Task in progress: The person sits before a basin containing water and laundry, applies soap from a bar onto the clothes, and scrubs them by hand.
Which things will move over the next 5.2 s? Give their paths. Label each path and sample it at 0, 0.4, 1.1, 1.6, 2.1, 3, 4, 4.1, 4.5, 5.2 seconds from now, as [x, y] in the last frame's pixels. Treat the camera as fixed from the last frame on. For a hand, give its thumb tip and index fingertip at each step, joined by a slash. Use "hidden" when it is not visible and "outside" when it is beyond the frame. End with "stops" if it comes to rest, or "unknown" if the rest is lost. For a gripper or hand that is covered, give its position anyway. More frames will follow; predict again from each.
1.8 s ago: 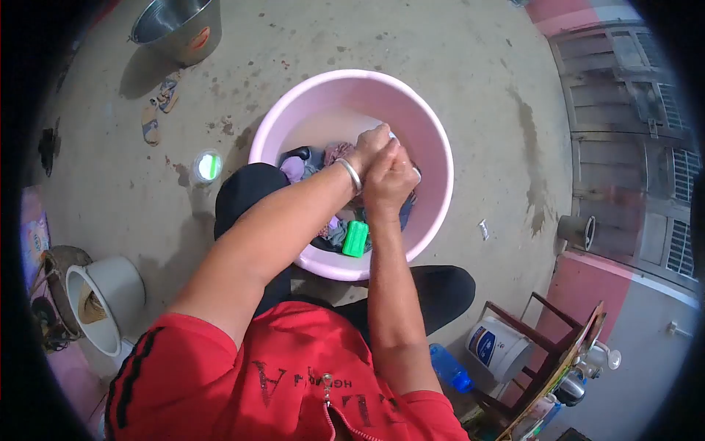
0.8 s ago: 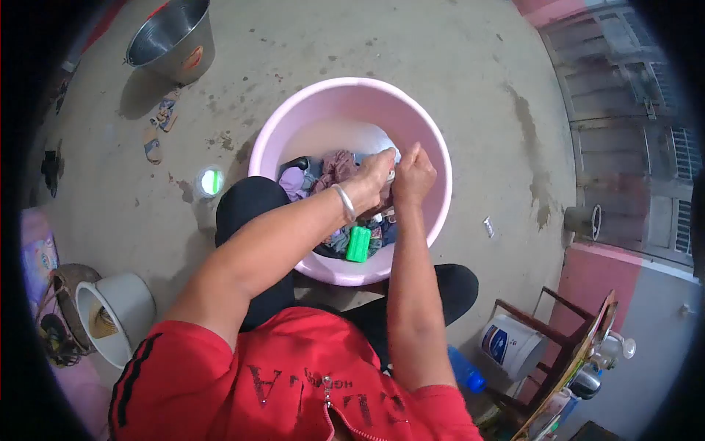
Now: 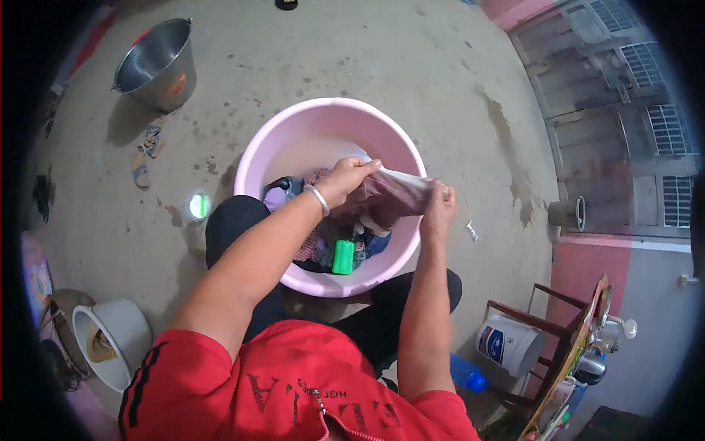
brown garment with white trim: [388, 198] [361, 215] [399, 211] [360, 211] [361, 202] [336, 217] [347, 224] [378, 220] [337, 231] [381, 225]
left hand: [376, 164]/[374, 174] [368, 159]/[374, 169] [381, 208]/[371, 204] [364, 164]/[372, 172] [381, 165]/[381, 174] [353, 149]/[358, 160] [353, 152]/[359, 163] [352, 159]/[366, 173] [340, 159]/[352, 172] [340, 202]/[339, 195]
right hand: [437, 180]/[434, 182] [387, 151]/[379, 164] [434, 194]/[435, 196] [376, 159]/[372, 166] [384, 205]/[384, 212] [357, 156]/[353, 163] [360, 201]/[363, 185] [340, 175]/[347, 175] [354, 176]/[355, 181] [429, 216]/[438, 211]

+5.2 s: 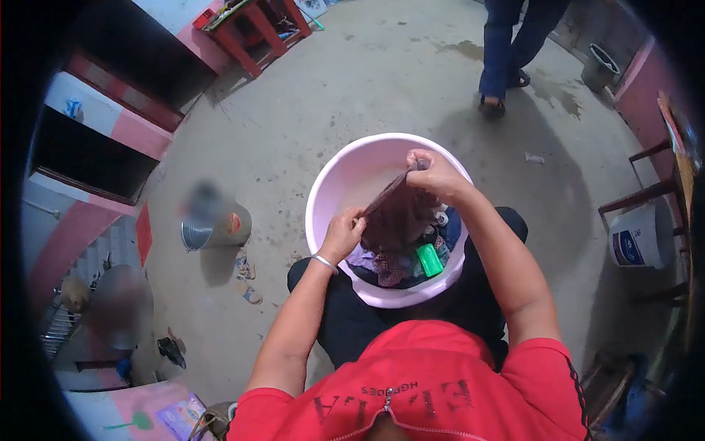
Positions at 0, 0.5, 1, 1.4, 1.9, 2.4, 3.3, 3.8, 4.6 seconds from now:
brown garment with white trim: [397, 215] [411, 214] [388, 229] [406, 217] [393, 243] [388, 232] [379, 248] [398, 204] [388, 231]
left hand: [366, 221]/[365, 216] [349, 181]/[360, 182] [360, 187]/[371, 194] [379, 231]/[374, 223] [360, 193]/[373, 196] [364, 192]/[372, 194] [362, 192]/[371, 199] [378, 200]/[382, 201] [367, 182]/[377, 189]
right hand: [410, 181]/[414, 173] [357, 220]/[359, 204] [385, 185]/[391, 191] [417, 183]/[419, 182] [365, 202]/[373, 199] [384, 211]/[397, 222] [361, 196]/[369, 205] [410, 165]/[411, 158] [383, 198]/[393, 203]

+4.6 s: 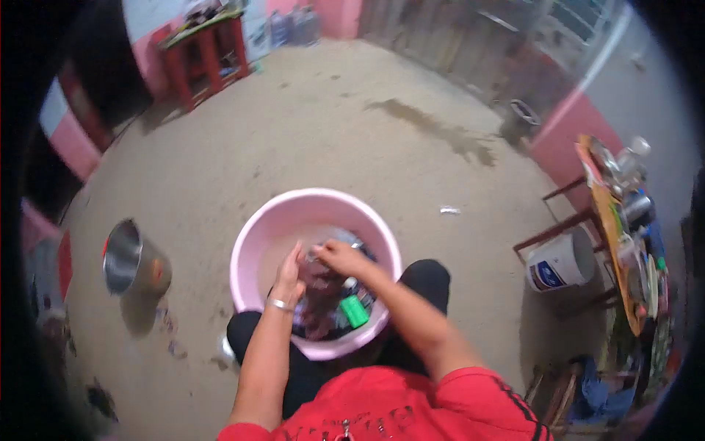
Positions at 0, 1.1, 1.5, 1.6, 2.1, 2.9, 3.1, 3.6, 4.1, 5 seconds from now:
brown garment with white trim: [319, 287] [307, 298] [332, 255] [335, 250] [312, 292] [334, 248] [332, 245] [308, 240] [312, 283] [313, 263]
left hand: [299, 240]/[309, 246] [290, 249]/[301, 251] [322, 265]/[318, 267] [322, 271]/[315, 267] [286, 244]/[298, 245] [313, 262]/[319, 261] [308, 262]/[301, 258] [256, 223]/[273, 217] [287, 238]/[299, 239] [289, 235]/[295, 237]
right hand: [314, 255]/[322, 259] [287, 256]/[292, 257] [342, 257]/[340, 250] [352, 235]/[347, 224] [282, 255]/[287, 253] [346, 218]/[351, 220] [349, 206]/[356, 210] [356, 198]/[344, 188] [287, 234]/[294, 244] [318, 227]/[321, 223]

